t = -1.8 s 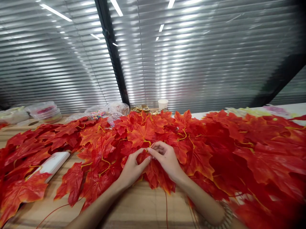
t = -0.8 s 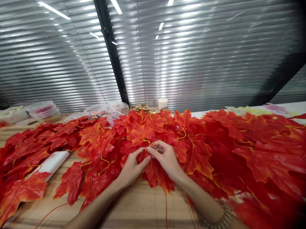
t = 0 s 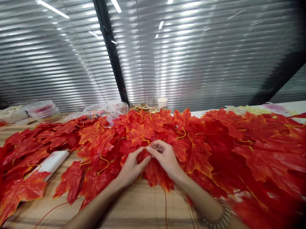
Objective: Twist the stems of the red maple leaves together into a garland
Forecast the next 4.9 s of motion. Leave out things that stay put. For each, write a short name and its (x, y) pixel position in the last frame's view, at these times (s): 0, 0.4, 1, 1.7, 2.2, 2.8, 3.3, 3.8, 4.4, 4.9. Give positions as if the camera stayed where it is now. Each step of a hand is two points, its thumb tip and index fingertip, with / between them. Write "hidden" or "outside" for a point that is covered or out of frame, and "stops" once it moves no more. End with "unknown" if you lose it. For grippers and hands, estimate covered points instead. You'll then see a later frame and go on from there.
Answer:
red maple leaf sprig with yellow stem: (145, 148) (146, 148) (145, 148) (145, 148) (145, 147) (145, 146) (136, 141) (131, 139) (133, 140) (135, 141)
left hand: (151, 156)/(154, 148) (152, 157)/(155, 147) (152, 158)/(155, 148) (152, 158)/(156, 148) (151, 155)/(153, 147) (149, 152)/(149, 145) (142, 147)/(140, 141) (138, 145)/(135, 139) (139, 145)/(137, 140) (139, 146)/(138, 141)

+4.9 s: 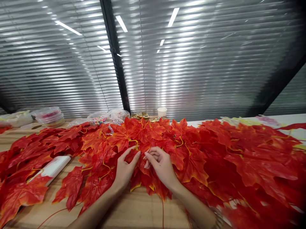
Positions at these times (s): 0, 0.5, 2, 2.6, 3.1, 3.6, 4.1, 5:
red maple leaf sprig with yellow stem: (136, 147) (140, 150) (140, 159) (143, 156) (139, 158) (138, 158) (139, 153) (142, 154)
thin red string: (163, 211) (167, 210) hidden (171, 205) (154, 209) (148, 208) (154, 210) (164, 216)
left hand: (140, 152)/(138, 147) (143, 157)/(142, 148) (149, 161)/(147, 166) (149, 161)/(147, 169) (142, 158)/(141, 165) (141, 158)/(140, 168) (141, 154)/(139, 163) (142, 155)/(143, 153)
right hand: (145, 153)/(147, 154) (156, 147)/(156, 146) (145, 158)/(143, 159) (148, 155)/(149, 156) (140, 164)/(144, 163) (136, 171)/(140, 170) (141, 162)/(144, 164) (147, 153)/(148, 153)

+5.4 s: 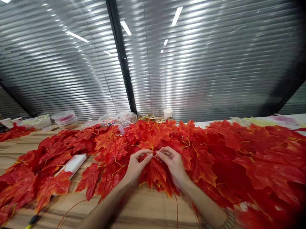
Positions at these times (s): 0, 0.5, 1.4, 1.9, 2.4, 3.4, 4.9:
red maple leaf sprig with yellow stem: (153, 154) (148, 155) (147, 159) (147, 159) (147, 159) hidden hidden
red maple leaf sprig with yellow stem: hidden hidden (93, 141) (97, 141) (100, 142) (161, 147) (158, 152)
thin red string: (177, 207) (174, 210) (176, 214) (177, 215) (177, 214) (177, 205) (175, 208)
left hand: (152, 155)/(153, 153) (148, 151)/(147, 150) (98, 140)/(94, 143) unknown
right hand: (157, 152)/(159, 153) (157, 152)/(158, 152) (156, 153)/(153, 152) (157, 152)/(156, 153) (157, 152)/(157, 153) (167, 143)/(168, 144) (163, 146)/(166, 147)

